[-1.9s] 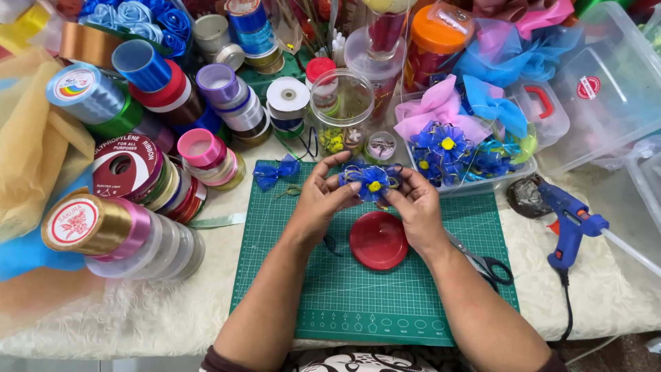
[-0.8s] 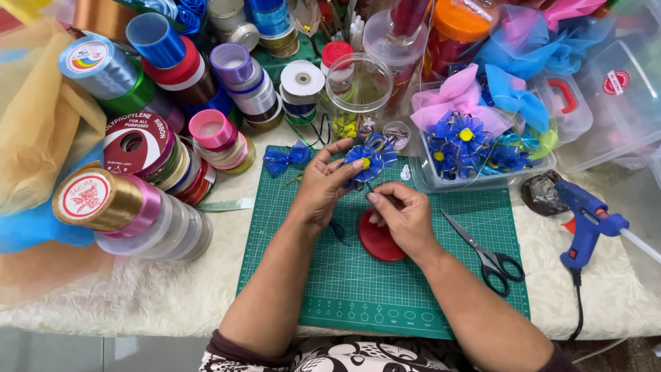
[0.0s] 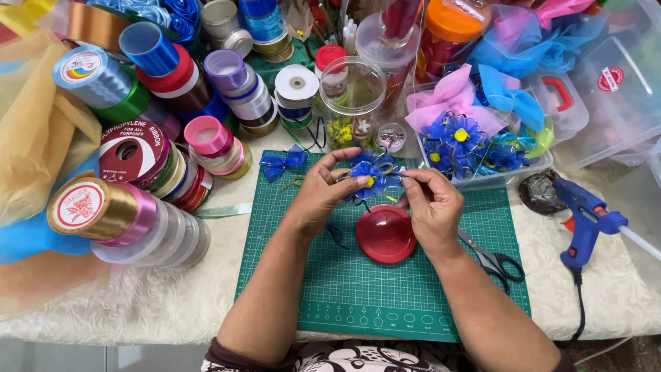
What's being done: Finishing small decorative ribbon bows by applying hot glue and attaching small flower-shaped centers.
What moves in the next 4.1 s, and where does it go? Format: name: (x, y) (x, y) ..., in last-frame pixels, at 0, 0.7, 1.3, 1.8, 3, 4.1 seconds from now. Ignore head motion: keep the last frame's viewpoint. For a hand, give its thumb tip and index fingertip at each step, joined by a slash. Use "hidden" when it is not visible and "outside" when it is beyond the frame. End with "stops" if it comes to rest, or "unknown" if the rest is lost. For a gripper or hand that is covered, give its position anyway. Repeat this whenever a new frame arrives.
left hand: (366, 182)/(358, 152) (360, 173)/(350, 147) (356, 169)/(355, 150) (355, 171)/(354, 154) (361, 170)/(356, 156) (381, 194)/(369, 159)
right hand: (407, 176)/(402, 176) (374, 196)/(371, 199) (397, 185)/(394, 189) (392, 187)/(390, 191) (375, 197)/(371, 200) (396, 186)/(400, 153)

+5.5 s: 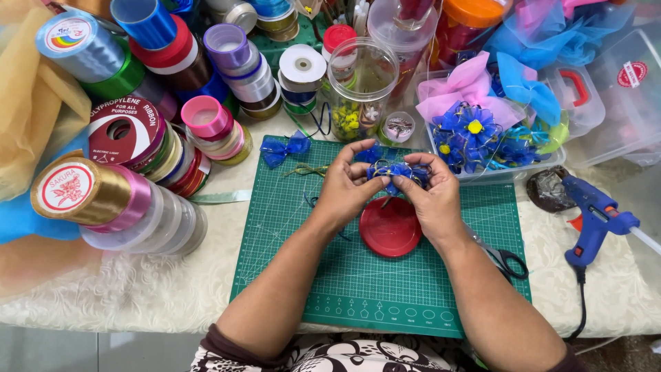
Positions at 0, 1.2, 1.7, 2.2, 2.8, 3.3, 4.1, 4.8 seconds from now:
blue ribbon flower bow with yellow center: (396, 175) (386, 173) (380, 169) (370, 171) (366, 186) (379, 177) (405, 163) hidden
left hand: (389, 182)/(374, 141) (373, 173)/(364, 145) (339, 144)/(329, 125) (310, 139)/(312, 126) (355, 165)/(357, 144) (362, 158)/(360, 159) (374, 161)/(384, 151) (366, 164)/(368, 154)
right hand: (390, 177)/(403, 157) (414, 166)/(418, 159) (428, 164)/(427, 160) (381, 185)/(374, 167) (379, 185)/(374, 181) (399, 174)/(390, 173) (387, 186)/(385, 177) (375, 165)/(372, 147)

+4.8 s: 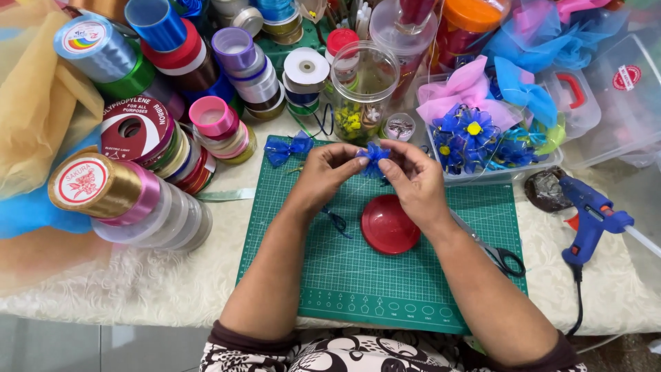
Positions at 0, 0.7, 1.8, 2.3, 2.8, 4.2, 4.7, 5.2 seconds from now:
small blue organza rosette: (373, 159) (382, 177) (384, 217) stops
blue organza bow: (288, 148) (288, 148) (321, 135) (408, 172) (373, 147) (358, 145) stops
blue hot glue gun: (593, 213) (593, 213) (593, 213) (593, 213) (593, 213) (490, 211) (428, 205) (426, 204)
left hand: (369, 161)/(371, 150) (354, 170)/(348, 130) (320, 137)/(312, 128) (403, 188)/(392, 144) (363, 152)/(356, 133) (357, 151)/(353, 144) (365, 154)/(359, 153) (366, 155)/(360, 154)
right hand: (377, 161)/(375, 144) (393, 170)/(391, 162) (419, 186)/(414, 175) (415, 177)/(427, 155) (558, 252)/(596, 250) (474, 229)/(471, 218) (413, 223)/(413, 226) (413, 222)/(413, 233)

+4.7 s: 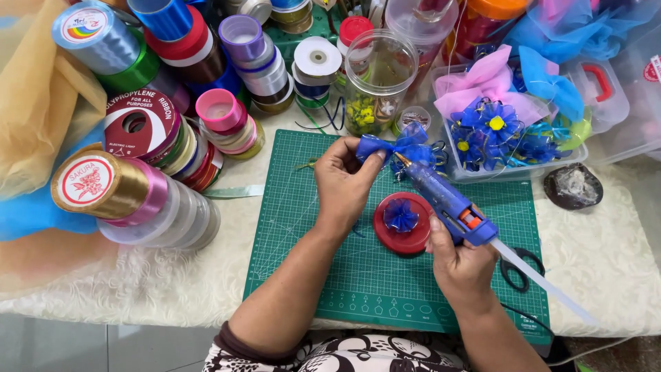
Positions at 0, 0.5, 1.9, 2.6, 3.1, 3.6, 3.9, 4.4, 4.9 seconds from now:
blue organza bow: (393, 148) (394, 148) (342, 123) (301, 107) (302, 107) (303, 106) (305, 106) (309, 109) (388, 147)
blue hot glue gun: (451, 206) (450, 205) (639, 223) (608, 205) stops
thin dark blue ribbon bow: (345, 214) (345, 214) (345, 214) (345, 214) (345, 214) (345, 214) (345, 214) (348, 182) (404, 180)
thin gold ribbon bow: (308, 164) (308, 164) (308, 164) (308, 164) (308, 164) (324, 165) (343, 159) stops
left hand: (383, 152)/(378, 150) (384, 153)/(379, 152) (330, 128)/(321, 124) (288, 116)/(276, 111) (293, 115)/(278, 112) (294, 114)/(279, 111) (298, 114)/(282, 110) (300, 116)/(285, 111) (377, 150)/(365, 138)
right hand: (433, 224)/(432, 226) (432, 223)/(432, 234) (618, 233)/(614, 234) (596, 259)/(623, 264) (372, 215)/(367, 210) (343, 168)/(343, 164) (354, 189)/(356, 186) (364, 195)/(362, 195) (409, 183)/(413, 179)

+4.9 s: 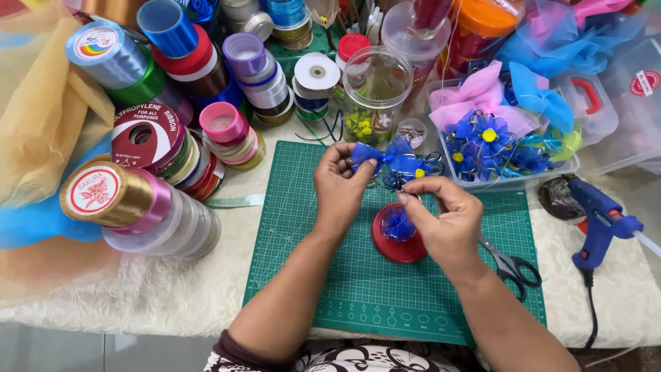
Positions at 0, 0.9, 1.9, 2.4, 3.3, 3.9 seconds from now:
blue organza bow: (383, 158) (381, 154) (407, 169) (407, 170) (401, 179) (397, 179)
thin dark blue ribbon bow: (398, 190) (377, 186) (396, 184) (398, 184) (400, 184) hidden
left hand: (373, 161)/(361, 149) (371, 157)/(360, 149) (400, 172)/(387, 162) (404, 175)/(391, 165) (383, 169)/(390, 152) (398, 185)/(389, 151)
right hand: (403, 193)/(407, 189) (395, 192)/(390, 190) (419, 174)/(420, 171) (418, 173)/(422, 172) (415, 174)/(419, 174) (412, 178)/(415, 179)

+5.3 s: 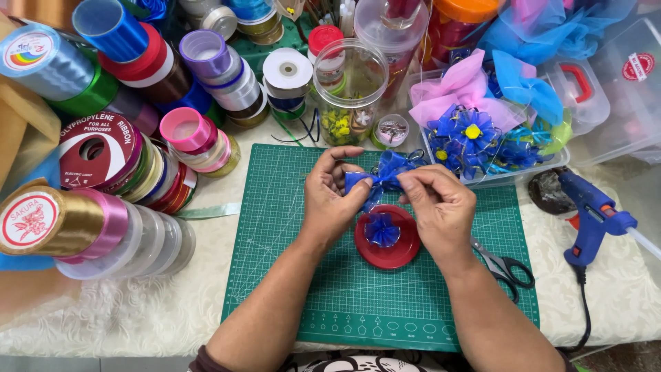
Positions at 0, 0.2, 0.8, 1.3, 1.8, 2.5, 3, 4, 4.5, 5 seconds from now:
blue organza bow: (378, 178) (372, 173) (381, 189) (382, 188) (372, 177) (371, 174) (379, 184) (373, 191) (394, 171) (418, 171)
thin dark blue ribbon bow: (380, 184) (380, 181) hidden hidden (376, 170) (375, 168) (381, 173) (380, 181) hidden hidden
left hand: (367, 181)/(358, 149) (361, 175)/(351, 146) (379, 198)/(368, 157) (375, 195)/(365, 156) (365, 180)/(341, 144) (365, 178)/(337, 143) (372, 185)/(347, 146) (369, 195)/(346, 143) (364, 170)/(357, 156) (399, 213)/(395, 150)
right hand: (404, 174)/(397, 180) (399, 179)/(402, 171) (397, 178)/(399, 174) (393, 180)/(397, 176) (386, 186)/(394, 180) (364, 205)/(360, 205) (403, 173)/(400, 175) (375, 190)/(379, 194) (400, 172)/(402, 177) (421, 169)/(423, 173)

